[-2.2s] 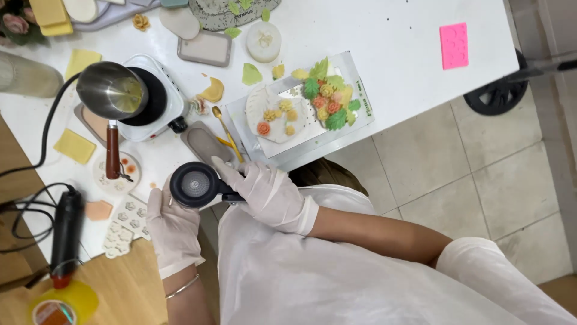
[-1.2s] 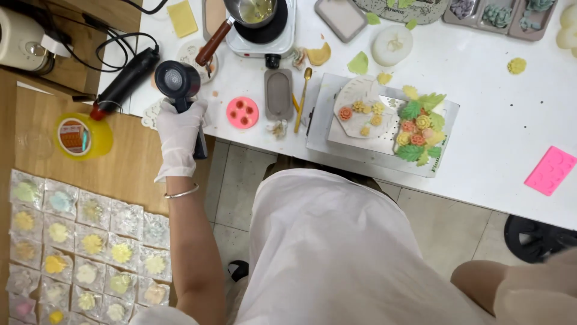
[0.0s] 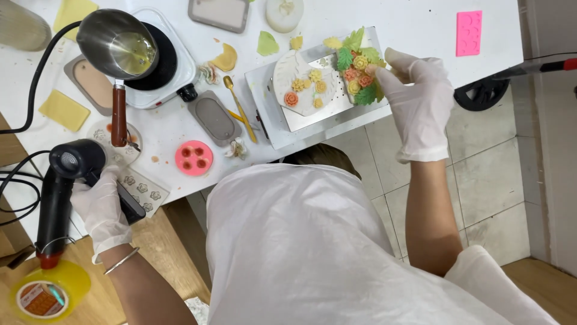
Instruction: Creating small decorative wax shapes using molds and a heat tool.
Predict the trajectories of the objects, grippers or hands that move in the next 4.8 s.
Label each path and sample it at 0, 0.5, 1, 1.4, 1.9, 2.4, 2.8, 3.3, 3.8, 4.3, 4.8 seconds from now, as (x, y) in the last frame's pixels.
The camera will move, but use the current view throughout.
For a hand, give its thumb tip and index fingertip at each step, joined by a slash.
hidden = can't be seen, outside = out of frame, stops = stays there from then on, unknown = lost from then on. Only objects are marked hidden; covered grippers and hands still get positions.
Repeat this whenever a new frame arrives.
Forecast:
black handheld fan: (88, 170) (100, 173) (100, 177) (108, 176) (107, 182) (105, 181) (108, 172) (107, 156) (112, 161) (112, 166) (116, 168)
left hand: (116, 165)/(98, 158) (125, 169)/(113, 164) (123, 169)/(112, 165) (130, 171)/(118, 168) (130, 175)/(118, 173) (129, 176)/(117, 172) (132, 168)/(120, 166) (133, 154)/(120, 151) (136, 158)/(123, 154) (137, 159)/(125, 156) (139, 162)/(127, 158)
right hand: (378, 72)/(391, 61) (363, 68)/(373, 63) (373, 63)/(376, 61) (357, 36)/(354, 32) (349, 40)/(333, 31) (380, 6)/outside (465, 9)/outside (357, 28)/(351, 15) (349, 31)/(337, 20) (408, 62)/(410, 57) (380, 82)/(387, 75)

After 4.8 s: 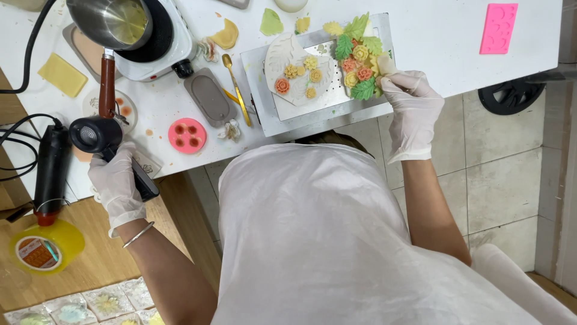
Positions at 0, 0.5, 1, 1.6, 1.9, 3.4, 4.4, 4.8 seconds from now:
black handheld fan: (105, 148) (103, 149) (105, 150) (104, 151) (102, 141) (136, 155) (183, 158) (169, 161)
left hand: (129, 144)/(118, 139) (128, 147)/(118, 142) (130, 148)/(119, 143) (129, 149)/(118, 142) (119, 144)/(110, 139) (153, 159)/(152, 157) (207, 161)/(198, 149) (199, 157)/(183, 151)
right hand: (382, 85)/(390, 78) (388, 77)/(399, 75) (372, 81)/(380, 77) (377, 82)/(390, 59) (374, 83)/(384, 69) (418, 98)/(411, 90) (213, 183)/(214, 124) (312, 134)/(319, 128)

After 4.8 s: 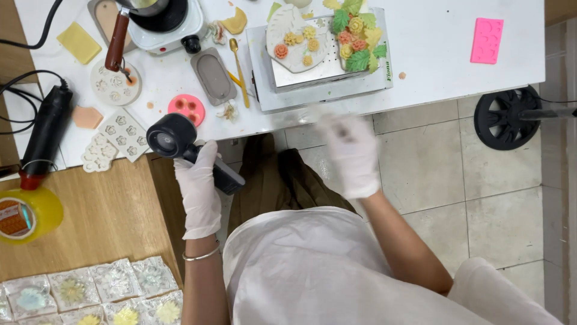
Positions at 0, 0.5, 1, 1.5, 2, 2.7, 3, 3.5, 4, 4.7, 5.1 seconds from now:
black handheld fan: (183, 146) (188, 147) (185, 141) (185, 138) (185, 137) (183, 137) (182, 135) (190, 129) (232, 122) (233, 131) (215, 135)
round pink silicone mold: (187, 110) (187, 110) (187, 110) (187, 110) (187, 110) (187, 110) (187, 110) (187, 110) (187, 110) (190, 130) (192, 126)
left hand: (212, 145)/(197, 138) (215, 149)/(202, 141) (211, 143)/(199, 135) (211, 141)/(197, 128) (211, 141)/(198, 128) (209, 141)/(195, 127) (207, 140)/(195, 128) (213, 130)/(207, 125) (194, 150)/(185, 138) (216, 153)/(187, 101) (214, 144)/(191, 103)
right hand: (321, 126)/(328, 121) (405, 77)/(414, 75) (435, 46)/(442, 39) (395, 50)/(403, 47) (393, 46)/(401, 42) (393, 41)/(406, 36) (480, 8)/outside (217, 176)/(220, 122) (235, 159)/(242, 138) (231, 169)/(241, 135) (220, 172)/(228, 135)

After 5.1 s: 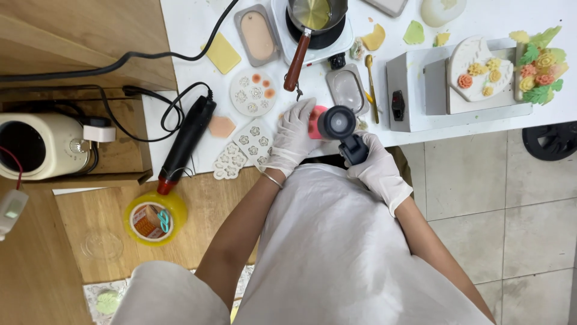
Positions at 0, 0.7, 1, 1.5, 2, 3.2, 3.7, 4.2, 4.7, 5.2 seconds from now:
black handheld fan: (344, 134) (348, 124) (352, 119) (326, 120) (354, 108) (355, 109) (361, 108) (354, 115) (343, 124) (335, 130)
round pink silicone mold: (318, 122) (320, 110) (320, 111) (319, 112) (318, 112) (320, 109) stops
left hand: (325, 141)/(313, 99) (328, 130)/(308, 87) (333, 127)/(306, 87) (324, 124)/(306, 87) (334, 128)/(302, 89) (336, 125)/(306, 87) (335, 125)/(305, 86) (333, 126)/(305, 89) (329, 129)/(306, 91) (327, 125)/(305, 91)
right hand: (349, 170)/(355, 134) (342, 161)/(354, 128) (345, 152)/(358, 125) (335, 157)/(341, 125) (343, 153)/(351, 123) (344, 152)/(355, 113) (350, 147)/(362, 111) (349, 151)/(360, 117) (346, 160)/(351, 126) (344, 163)/(350, 128)

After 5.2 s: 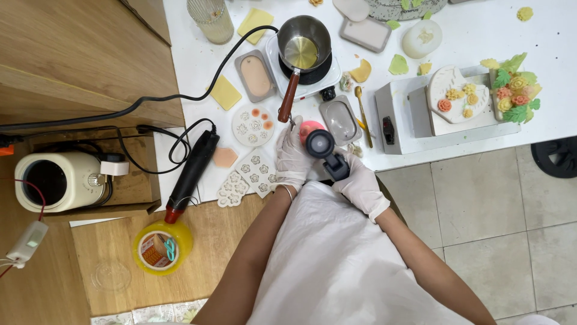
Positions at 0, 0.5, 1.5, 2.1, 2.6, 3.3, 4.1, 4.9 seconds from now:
black handheld fan: (326, 153) (325, 149) (339, 138) (336, 142) (303, 147) (291, 150) (283, 157) (296, 151)
yellow-handled craft knife: (362, 125) (362, 125) (362, 125) (362, 125) (362, 125) (343, 102) (342, 122) (284, 113)
left hand: (320, 148)/(297, 119) (318, 142)/(298, 115) (325, 147)/(298, 115) (320, 148)/(294, 113) (322, 157)/(317, 152) (307, 164)/(297, 158) (296, 167)/(283, 160) (301, 164)/(290, 157)
right hand: (337, 183)/(341, 150) (334, 182)/(334, 150) (336, 175)/(341, 143) (337, 178)/(345, 146) (321, 177)/(324, 138) (358, 110)/(360, 110) (341, 133)/(353, 124) (307, 110)/(305, 111)

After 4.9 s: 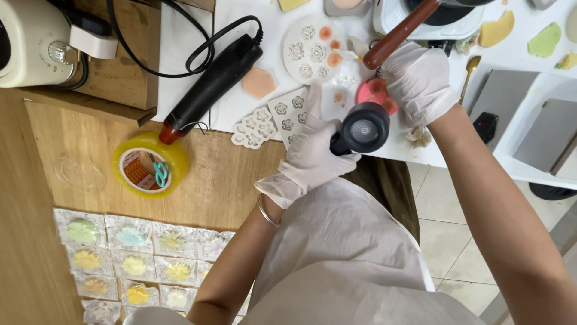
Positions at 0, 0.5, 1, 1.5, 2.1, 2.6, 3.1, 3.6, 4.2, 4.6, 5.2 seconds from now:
right hand: (392, 70)/(389, 72) (391, 78)/(384, 67) (395, 82)/(386, 72) (399, 82)/(392, 77) (391, 84)/(384, 70) (392, 78)/(382, 68) (390, 74)/(385, 70) (394, 75)/(391, 73) (387, 83)/(387, 69) (395, 81)/(391, 72) (390, 76)/(387, 70)

